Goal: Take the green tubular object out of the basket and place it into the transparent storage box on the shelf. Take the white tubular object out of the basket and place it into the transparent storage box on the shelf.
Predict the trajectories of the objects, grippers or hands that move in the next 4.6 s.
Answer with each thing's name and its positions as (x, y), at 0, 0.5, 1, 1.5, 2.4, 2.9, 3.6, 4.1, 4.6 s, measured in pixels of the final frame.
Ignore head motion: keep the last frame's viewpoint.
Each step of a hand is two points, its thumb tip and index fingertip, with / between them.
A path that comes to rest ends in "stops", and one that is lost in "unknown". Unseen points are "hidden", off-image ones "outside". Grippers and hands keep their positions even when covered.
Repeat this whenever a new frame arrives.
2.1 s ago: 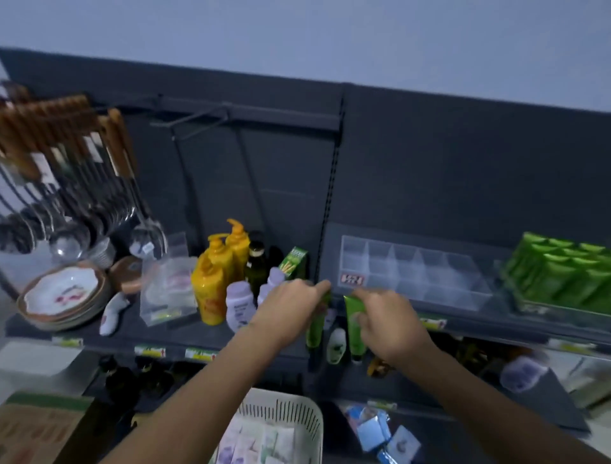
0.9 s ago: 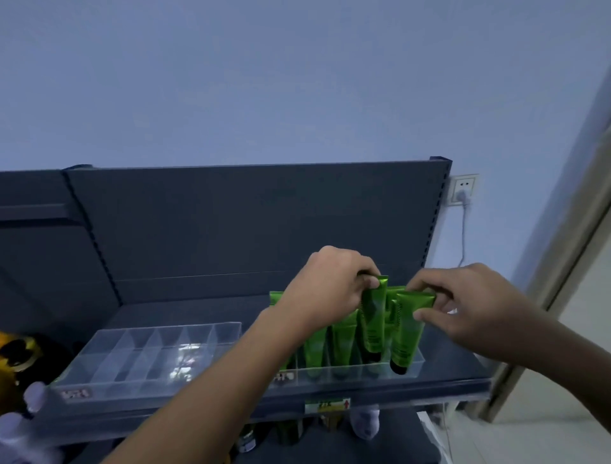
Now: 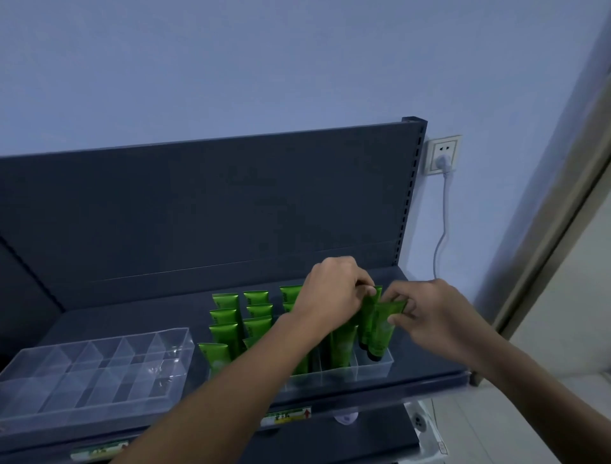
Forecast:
green tube with black cap: (384, 328) (373, 339) (368, 341) (350, 353) hidden hidden hidden hidden hidden
left hand: (375, 286)/(376, 286) (373, 298)/(372, 296) (369, 297)/(368, 296) (289, 288)/(294, 287) outside outside outside outside outside
right hand: (393, 322)/(385, 308) (378, 337)/(369, 323) (373, 339)/(367, 324) (308, 309)/(310, 302) outside outside outside outside outside

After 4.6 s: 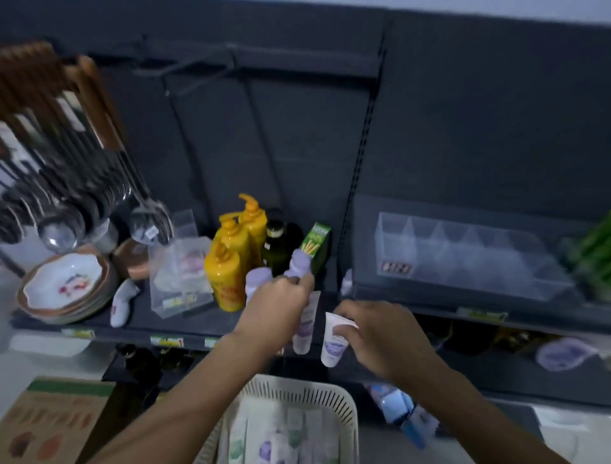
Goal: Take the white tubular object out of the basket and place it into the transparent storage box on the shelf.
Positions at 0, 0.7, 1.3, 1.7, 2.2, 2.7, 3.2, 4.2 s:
white tube with purple label: (306, 323) (405, 183) (399, 197) (403, 203) (399, 208) stops
white tube with purple label: (335, 340) (424, 217) (411, 220) (403, 232) stops
white tube with purple label: (262, 448) (262, 448) (262, 448) (262, 448) (262, 448) (262, 448) (262, 448) outside
white tube with green label: (281, 421) (281, 421) (281, 421) (281, 421) (281, 421) (281, 421) (281, 421) (287, 451)
left hand: (287, 308)/(302, 290) (403, 155)/(412, 145) (392, 184)/(406, 178) (406, 187)/(412, 186) (386, 183)/(391, 173) (310, 233)/(314, 224) (262, 374)/(264, 366) (263, 439)/(261, 416)
right hand: (337, 323)/(342, 320) (430, 197)/(435, 192) (419, 198)/(420, 196) (407, 208)/(407, 205) (406, 204)/(404, 196) (335, 230)/(336, 222) (286, 374)/(285, 362) (280, 463)/(294, 413)

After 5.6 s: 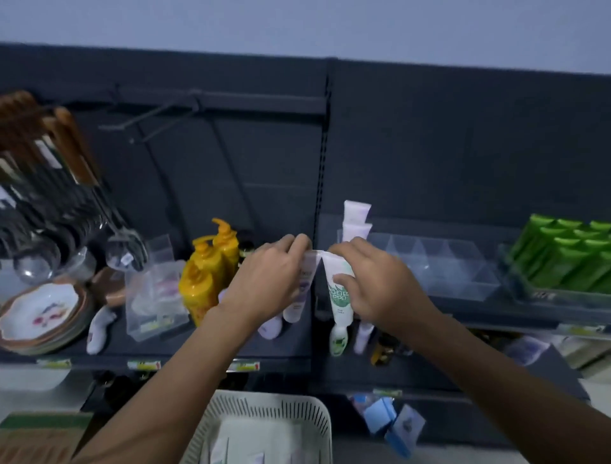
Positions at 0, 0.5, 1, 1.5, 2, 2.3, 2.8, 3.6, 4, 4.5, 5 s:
white tube with purple label: (302, 285) (395, 199) (396, 197) (389, 216) (390, 217) (389, 219) stops
white tube with green label: (339, 289) (409, 242) (398, 232) (388, 250) stops
white tube with green label: (206, 462) (206, 462) (206, 462) (206, 462) (206, 462) (206, 462) (206, 462) (206, 462) outside (219, 446) (238, 401)
white tube with purple label: outside outside outside outside outside outside outside outside outside (253, 459) (262, 377)
left hand: (289, 277)/(299, 253) (387, 175)/(390, 168) (384, 184)/(392, 186) (379, 202)/(382, 204) (384, 194)/(385, 192) (356, 200)/(356, 195) (254, 301)/(253, 294) (215, 461)/(221, 422) outside/(220, 436) (221, 452)/(231, 433) (214, 382)/(231, 361)
right hand: (337, 276)/(332, 254) (403, 226)/(400, 209) (400, 222)/(406, 209) (389, 238)/(390, 225) (389, 231)/(391, 219) (374, 226)/(376, 214) (277, 292)/(280, 282) outside/(245, 440) outside/(255, 461) (258, 447)/(251, 426) (266, 363)/(268, 351)

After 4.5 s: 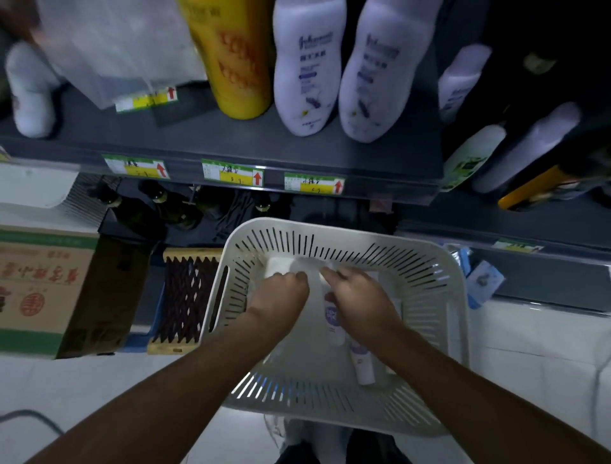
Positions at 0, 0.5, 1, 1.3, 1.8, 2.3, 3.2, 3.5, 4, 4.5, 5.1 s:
white tube with purple label: (332, 314) (549, 148) hidden hidden hidden hidden hidden hidden hidden hidden hidden
white tube with green label: hidden (231, 374) (231, 374) (231, 374) (231, 374) (231, 374) (231, 374) (231, 374) (231, 374) (231, 374) (247, 329)
white tube with purple label: (362, 359) (362, 359) (362, 359) (362, 359) (362, 359) (362, 359) (362, 359) (362, 359) (362, 359) (362, 359) (356, 341)
left hand: (281, 298)/(292, 277) (295, 182)/(349, 126) unknown
right hand: (336, 299)/(323, 271) (507, 119)/(523, 72) unknown

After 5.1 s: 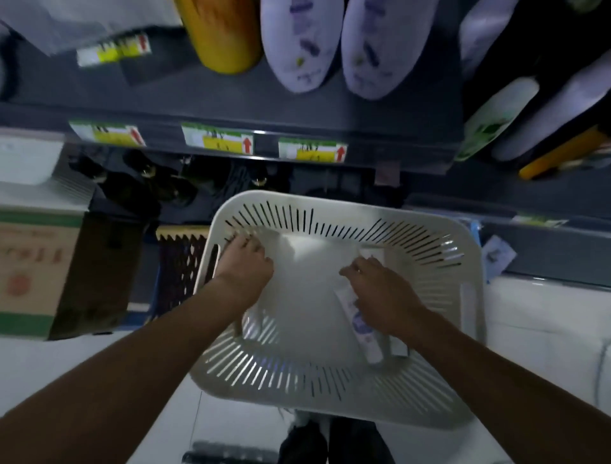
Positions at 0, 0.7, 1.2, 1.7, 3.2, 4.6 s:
white tube with green label: (243, 311) (278, 320) (311, 307) hidden hidden hidden
white tube with purple label: (360, 323) (363, 331) (387, 294) hidden hidden hidden
left hand: (253, 271)/(259, 255) (285, 289)/(283, 272) (308, 269)/(338, 242) unknown
right hand: (363, 308)/(345, 273) (353, 308)/(345, 288) (391, 289)/(376, 255) unknown

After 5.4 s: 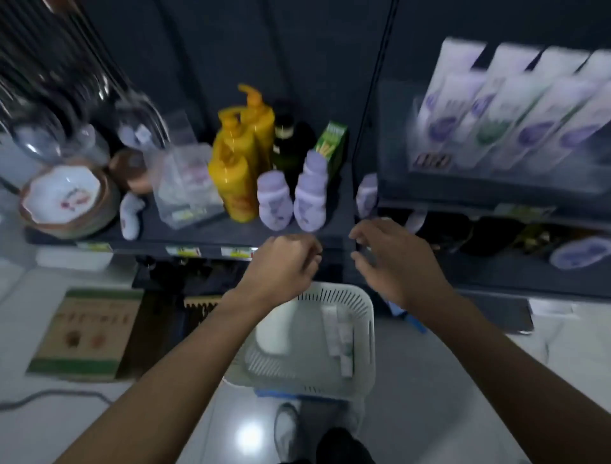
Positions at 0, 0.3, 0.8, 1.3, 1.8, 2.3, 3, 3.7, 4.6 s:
white tube with green label: (331, 330) (331, 330) (333, 336) (314, 339) (307, 345) (322, 275) outside outside outside
white tube with green label: (346, 350) (346, 350) (346, 350) (339, 355) (333, 346) (353, 279) outside outside outside
left hand: (318, 256)/(318, 254) (316, 308)/(318, 308) (328, 327)/(341, 313) (317, 324)/(314, 307) (312, 327)/(310, 318) (314, 270)/(322, 252) outside outside outside
right hand: (356, 256)/(355, 240) (344, 312)/(338, 299) (340, 332)/(340, 322) (342, 337)/(342, 320) (339, 336)/(334, 318) (362, 273)/(357, 254) outside outside outside

